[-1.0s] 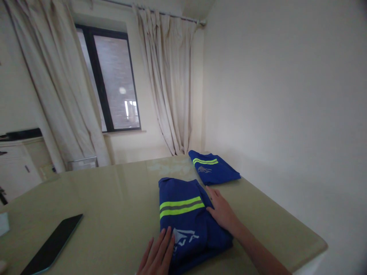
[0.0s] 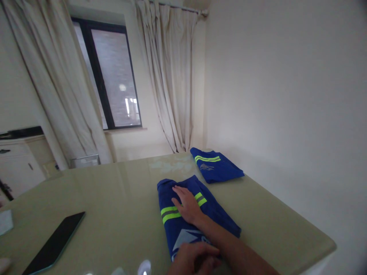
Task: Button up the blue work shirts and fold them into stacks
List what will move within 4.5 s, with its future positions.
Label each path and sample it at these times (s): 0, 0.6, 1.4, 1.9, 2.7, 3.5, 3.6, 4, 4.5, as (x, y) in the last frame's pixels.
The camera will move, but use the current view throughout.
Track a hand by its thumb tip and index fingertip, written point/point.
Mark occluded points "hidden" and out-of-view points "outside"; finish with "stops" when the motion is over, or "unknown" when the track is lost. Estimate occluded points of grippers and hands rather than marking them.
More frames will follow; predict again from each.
blue work shirt with reflective stripes: (193, 218) (194, 217) (227, 185) (219, 151) (217, 161) (217, 161) (217, 161) (217, 161) (221, 159)
left hand: (213, 257)/(222, 255) (175, 201)/(166, 187) (169, 200)/(176, 193) (170, 199)/(176, 195) (175, 212)/(178, 220) (176, 219)/(175, 227) (176, 219)/(175, 227) (176, 206)/(173, 217) (175, 206)/(174, 212)
right hand: (173, 200)/(172, 189) (203, 220)/(201, 208) (218, 160)/(215, 158) (194, 151)/(190, 146) (172, 222)/(163, 213) (167, 228)/(162, 220) (167, 227)/(162, 218) (202, 169)/(201, 164) (215, 161)/(215, 160)

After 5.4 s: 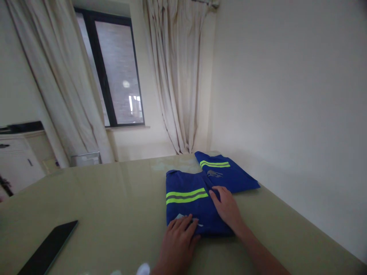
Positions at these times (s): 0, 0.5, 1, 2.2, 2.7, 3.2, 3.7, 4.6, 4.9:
blue work shirt with reflective stripes: (194, 202) (181, 206) (172, 213) (185, 207) (197, 244) (188, 235) (188, 241) (185, 227) (183, 223)
left hand: (197, 238)/(199, 221) (145, 213)/(149, 206) (128, 202)/(123, 204) (133, 211)/(139, 203) (167, 232)/(165, 221) (167, 218)/(165, 206) outside/(152, 256) (144, 194)/(145, 196) unknown
right hand: (212, 191)/(212, 190) (212, 200)/(208, 195) (207, 211)/(203, 195) (233, 190)/(223, 180) (298, 248)/(286, 233) (227, 248)/(222, 227) (253, 259)/(245, 254) (210, 190)/(208, 189) (237, 171)/(232, 169)

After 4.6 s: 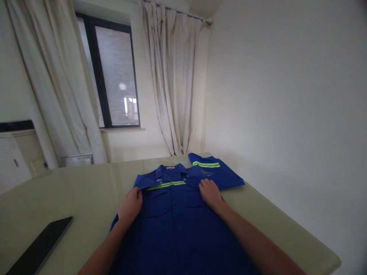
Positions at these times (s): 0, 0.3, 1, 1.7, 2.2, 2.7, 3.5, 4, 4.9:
blue work shirt with reflective stripes: (177, 220) (175, 219) (169, 205) (164, 206) (169, 206) stops
right hand: (201, 188)/(199, 187) (225, 170)/(220, 168) (168, 196)/(169, 186) (168, 199)/(167, 198) (180, 243)/(178, 238) (174, 232)/(175, 234) (174, 233)/(178, 231) (181, 216)/(178, 212) (171, 215)/(171, 218)

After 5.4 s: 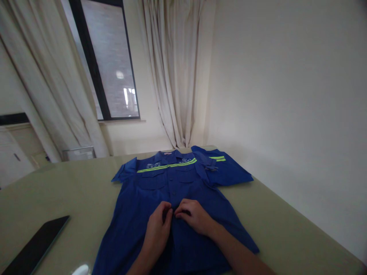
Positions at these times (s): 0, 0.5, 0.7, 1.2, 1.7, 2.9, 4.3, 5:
blue work shirt with reflective stripes: (172, 205) (173, 205) (173, 205) (172, 206) (172, 209) (173, 207) (175, 219) (172, 218)
left hand: (172, 208)/(173, 210) (171, 208)/(172, 206) (173, 210)/(174, 217) (174, 206)/(175, 212) (174, 230)/(180, 220) (172, 196)/(170, 191) (173, 214)/(177, 209) (165, 206)/(167, 201)
right hand: (175, 215)/(173, 216) (176, 212)/(175, 215) (176, 211)/(175, 215) (173, 213)/(174, 217) (185, 194)/(181, 192) (176, 200)/(174, 202) (179, 194)/(177, 188) (172, 197)/(170, 198)

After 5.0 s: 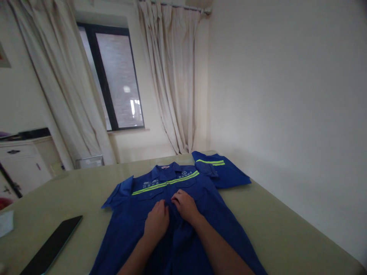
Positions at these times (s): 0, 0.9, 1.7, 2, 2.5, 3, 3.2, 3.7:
left hand: (166, 208)/(168, 204) (169, 196)/(171, 198) (173, 203)/(176, 194) (176, 212)/(177, 199) (170, 198)/(172, 199) (169, 191)/(170, 190) stops
right hand: (172, 200)/(171, 201) (174, 197)/(172, 199) (177, 196)/(172, 192) (177, 193)/(175, 192) (173, 191)/(173, 193) (173, 192)/(172, 192) (172, 192)/(171, 194) (172, 189)/(171, 192)

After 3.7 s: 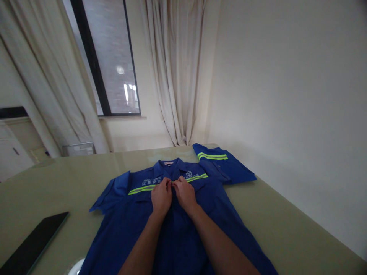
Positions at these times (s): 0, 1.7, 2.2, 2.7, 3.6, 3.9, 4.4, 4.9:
blue work shirt with reflective stripes: (173, 217) (175, 215) (172, 215) (172, 218) (148, 221) (164, 226) (115, 171) (111, 181)
left hand: (169, 183)/(170, 184) (176, 194)/(179, 186) (137, 184)/(145, 171) (176, 249)/(184, 222) (152, 227)/(155, 214) (171, 267)/(182, 224) (113, 167)/(114, 150) (128, 205)/(126, 196)
right hand: (172, 184)/(171, 187) (200, 171)/(195, 175) unknown

